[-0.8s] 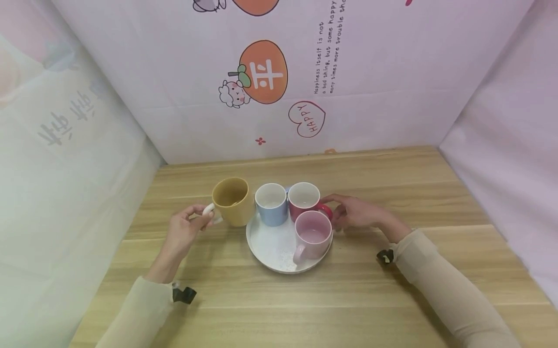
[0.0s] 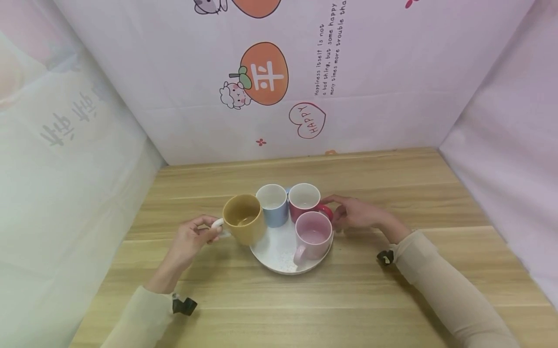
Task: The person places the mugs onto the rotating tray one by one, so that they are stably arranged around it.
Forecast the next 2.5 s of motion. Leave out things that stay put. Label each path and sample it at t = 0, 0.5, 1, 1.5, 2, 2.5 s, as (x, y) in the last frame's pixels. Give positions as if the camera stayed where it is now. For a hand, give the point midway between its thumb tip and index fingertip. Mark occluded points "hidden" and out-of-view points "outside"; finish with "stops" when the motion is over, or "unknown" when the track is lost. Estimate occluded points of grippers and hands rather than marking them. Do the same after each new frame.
yellow mug with white handle: (244, 218) (259, 227) (270, 233) (276, 236) stops
left hand: (226, 228) (240, 233) (251, 238) (258, 238) (258, 236) (259, 233)

